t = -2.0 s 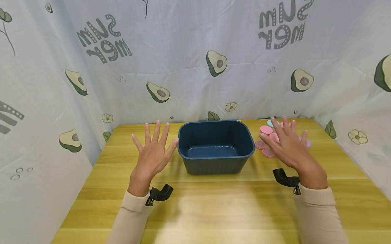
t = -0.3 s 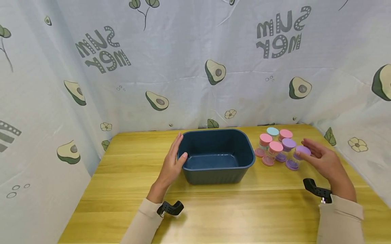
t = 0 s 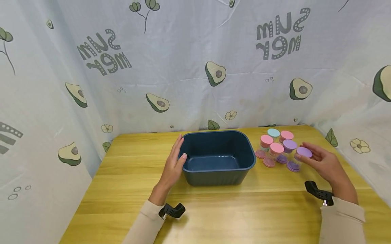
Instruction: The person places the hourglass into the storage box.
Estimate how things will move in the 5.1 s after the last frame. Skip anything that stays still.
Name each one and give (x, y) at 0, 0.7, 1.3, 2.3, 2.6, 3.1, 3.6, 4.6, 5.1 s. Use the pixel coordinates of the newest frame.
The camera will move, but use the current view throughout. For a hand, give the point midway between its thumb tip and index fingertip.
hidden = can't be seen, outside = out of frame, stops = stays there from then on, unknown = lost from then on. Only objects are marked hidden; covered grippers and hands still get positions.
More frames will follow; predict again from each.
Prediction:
purple hourglass: (299, 159) (299, 159) (299, 159) (305, 155) (304, 152) (296, 145) (286, 137) (248, 131) (229, 137)
right hand: (312, 151) (310, 153) (310, 153) (319, 149) (319, 146) (312, 138) (299, 129) (257, 123) (236, 130)

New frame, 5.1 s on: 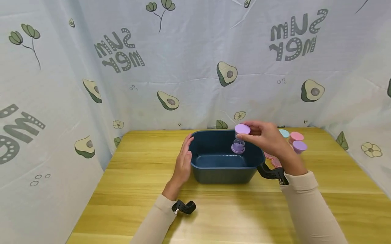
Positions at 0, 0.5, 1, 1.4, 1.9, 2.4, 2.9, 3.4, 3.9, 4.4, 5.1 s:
purple hourglass: (240, 139) (225, 145) (215, 148) (210, 152) (208, 159) (207, 163) stops
right hand: (247, 132) (232, 139) (221, 143) (215, 148) (213, 157) (212, 162) (212, 163) (212, 162) (211, 159) (212, 156) (220, 149)

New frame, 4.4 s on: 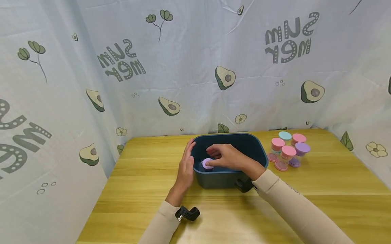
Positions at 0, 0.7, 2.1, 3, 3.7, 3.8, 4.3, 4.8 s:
right hand: (213, 158) (221, 150) (264, 138) (288, 138) (294, 141) (295, 142) (296, 144) (294, 148)

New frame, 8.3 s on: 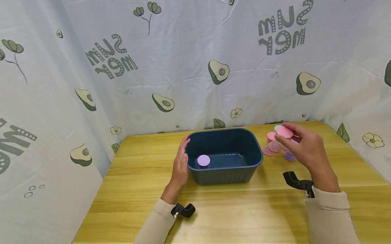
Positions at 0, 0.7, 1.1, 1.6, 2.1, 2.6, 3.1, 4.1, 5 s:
pink hourglass: (279, 140) (278, 135) (273, 135) (262, 137) (247, 143) (235, 148) (230, 151) (223, 152) (223, 158)
right hand: (289, 131) (288, 127) (283, 128) (272, 130) (256, 136) (241, 142) (236, 145) (228, 147) (226, 154)

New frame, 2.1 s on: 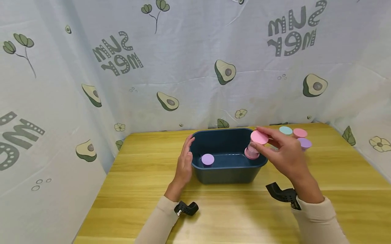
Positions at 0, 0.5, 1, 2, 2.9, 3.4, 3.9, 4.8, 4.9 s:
pink hourglass: (255, 145) (242, 150) (237, 152) (230, 153) (229, 159) (228, 160) stops
right hand: (264, 139) (249, 144) (243, 147) (234, 148) (232, 155) (232, 157) (231, 160) stops

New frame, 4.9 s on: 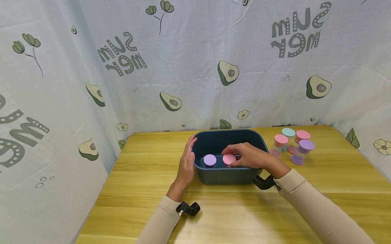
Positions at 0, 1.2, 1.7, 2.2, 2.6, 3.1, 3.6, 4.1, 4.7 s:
right hand: (233, 162) (235, 157) (243, 149) (263, 144) (285, 139) (300, 138) (307, 137) (316, 139) (320, 141)

